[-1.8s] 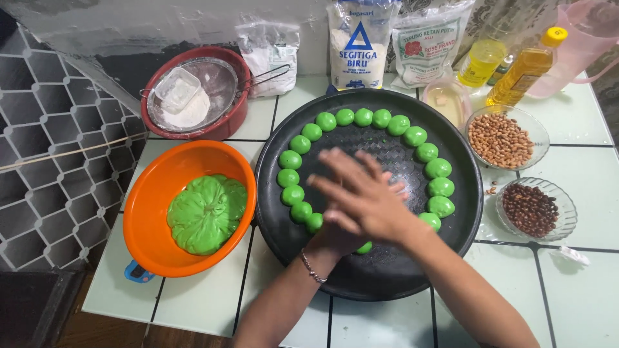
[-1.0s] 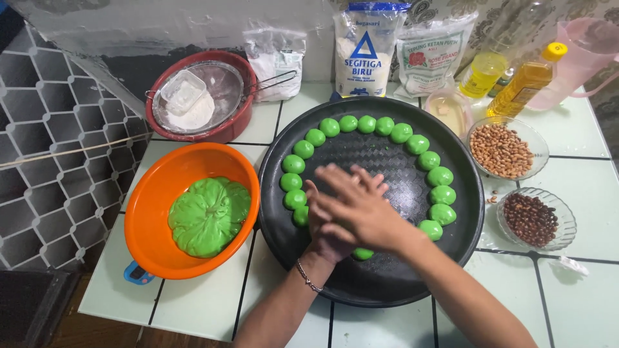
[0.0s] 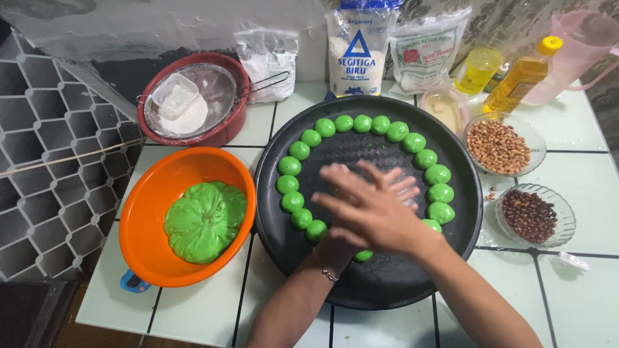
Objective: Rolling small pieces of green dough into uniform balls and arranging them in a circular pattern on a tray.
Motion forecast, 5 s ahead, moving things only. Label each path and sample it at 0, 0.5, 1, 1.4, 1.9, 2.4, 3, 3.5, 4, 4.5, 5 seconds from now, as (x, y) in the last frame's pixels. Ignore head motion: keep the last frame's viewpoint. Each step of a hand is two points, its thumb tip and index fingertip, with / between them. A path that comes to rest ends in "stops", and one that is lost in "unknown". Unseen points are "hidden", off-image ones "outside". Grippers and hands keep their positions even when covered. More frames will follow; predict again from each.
green dough ball: hidden (361, 207) (367, 210) (374, 221) (364, 219) (361, 213) (368, 215) (364, 214) (357, 212) (361, 211) hidden
left hand: (334, 179)/(373, 155) (317, 164)/(377, 161) (323, 161)/(386, 163) (327, 161)/(392, 165) (315, 154)/(395, 152) (319, 160)/(385, 151) (324, 169)/(391, 158) (317, 169)/(367, 162) (325, 212)/(334, 180) (315, 159)/(369, 174) (341, 166)/(387, 154)
right hand: (332, 229)/(318, 198) (406, 200)/(368, 157) (409, 211)/(370, 155) (402, 223)/(353, 167) (364, 241)/(328, 189) (391, 210)/(364, 155) (404, 202)/(376, 152) (392, 212)/(361, 164) (386, 212)/(344, 168) (418, 210)/(366, 160) (332, 215)/(327, 178)

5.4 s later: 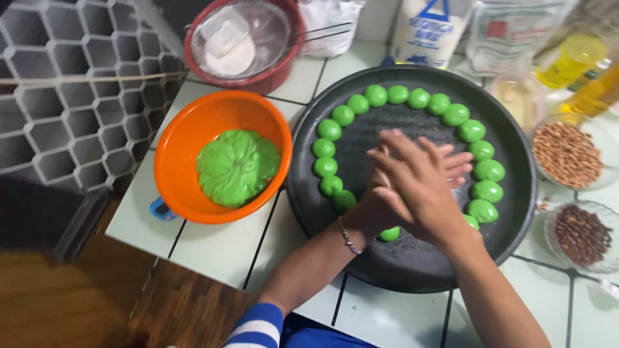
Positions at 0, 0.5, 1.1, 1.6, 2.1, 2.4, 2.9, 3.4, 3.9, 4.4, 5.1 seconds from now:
left hand: (366, 183)/(372, 138) (389, 142)/(450, 144) (353, 159)/(397, 120) (377, 132)/(430, 142) (369, 126)/(443, 132) (346, 141)/(411, 117) (360, 132)/(432, 121) (386, 138)/(434, 132) (384, 133)/(439, 132) (371, 123)/(430, 128) (424, 139)/(397, 124)
right hand: (389, 187)/(386, 146) (383, 197)/(375, 154) (425, 191)/(405, 138) (393, 198)/(388, 140) (465, 185)/(425, 134) (407, 186)/(401, 138) (409, 216)/(387, 174) (368, 228)/(357, 189) (391, 198)/(386, 154) (384, 193)/(378, 153) (372, 193)/(368, 155)

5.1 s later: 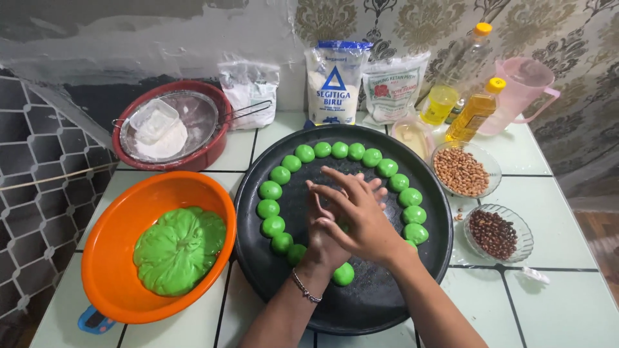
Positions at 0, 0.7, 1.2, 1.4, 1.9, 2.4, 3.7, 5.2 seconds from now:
left hand: (345, 183)/(320, 174) (291, 176)/(342, 161) (295, 181)/(349, 171) (311, 182)/(363, 174) (321, 185)/(363, 172) (297, 182)/(354, 162) (302, 182)/(355, 161) (315, 186)/(375, 175)
right hand: (311, 239)/(301, 206) (313, 238)/(304, 200) (333, 222)/(320, 189) (313, 248)/(297, 215) (331, 228)/(320, 190) (337, 246)/(314, 212) (320, 250)/(305, 208) (312, 249)/(299, 216)

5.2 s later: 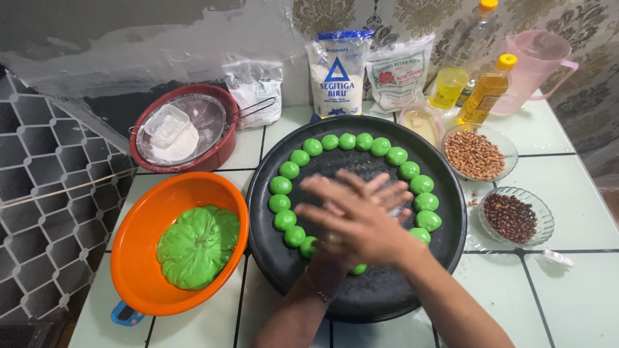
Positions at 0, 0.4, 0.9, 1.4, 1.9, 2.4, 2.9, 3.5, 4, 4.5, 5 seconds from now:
green dough ball: hidden hidden hidden hidden hidden (360, 217) (354, 211) (361, 221) (357, 226) (354, 231) (351, 235)
left hand: (318, 182)/(378, 167) (328, 185)/(379, 172) (343, 190)/(379, 171) (347, 217)/(377, 158) (312, 180)/(368, 160) (292, 180)/(347, 162) (310, 182)/(360, 156) (314, 179)/(371, 162) (297, 185)/(356, 157) (308, 181)/(366, 159) (306, 184)/(352, 159)
right hand: (317, 243)/(301, 212) (321, 239)/(302, 217) (331, 225)/(320, 197) (327, 248)/(310, 234) (317, 244)/(301, 219) (336, 226)/(323, 199) (337, 235)/(316, 208) (332, 233)/(320, 201) (340, 215)/(326, 184) (328, 242)/(310, 222) (329, 241)/(306, 207)

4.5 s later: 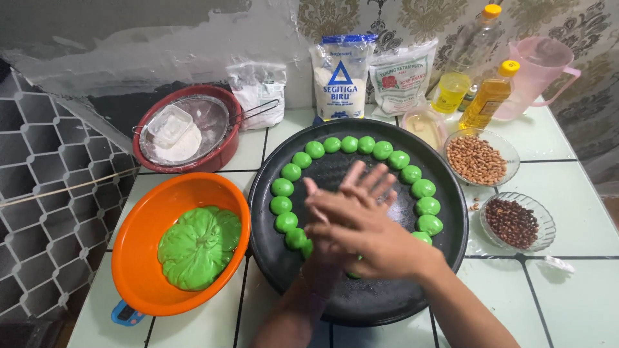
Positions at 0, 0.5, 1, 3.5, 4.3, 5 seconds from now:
green dough ball: (355, 234) (352, 238) (358, 220) hidden hidden hidden
left hand: (310, 183)/(368, 163) (308, 187)/(354, 162) (292, 187)/(349, 155) (299, 184)/(363, 158) (295, 179)/(354, 156) (300, 179)/(365, 158)
right hand: (330, 244)/(312, 224) (330, 243)/(309, 210) (336, 230)/(323, 200) (337, 241)/(311, 221) (333, 239)/(313, 214) (338, 231)/(324, 195)

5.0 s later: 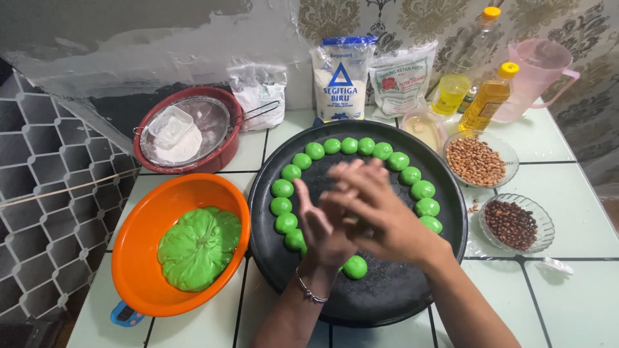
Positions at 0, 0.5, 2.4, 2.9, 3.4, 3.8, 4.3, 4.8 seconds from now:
left hand: (299, 180)/(365, 159) (301, 186)/(350, 157) (332, 183)/(380, 165) (339, 183)/(340, 171) (309, 180)/(374, 168) (317, 222)/(334, 184) (316, 201)/(361, 178) (307, 174)/(380, 172)
right hand: (338, 231)/(323, 196) (331, 249)/(303, 223) (335, 241)/(317, 206) (358, 237)/(335, 181) (374, 243)/(340, 179) (378, 235)/(348, 176) (373, 226)/(332, 180) (374, 241)/(335, 189)

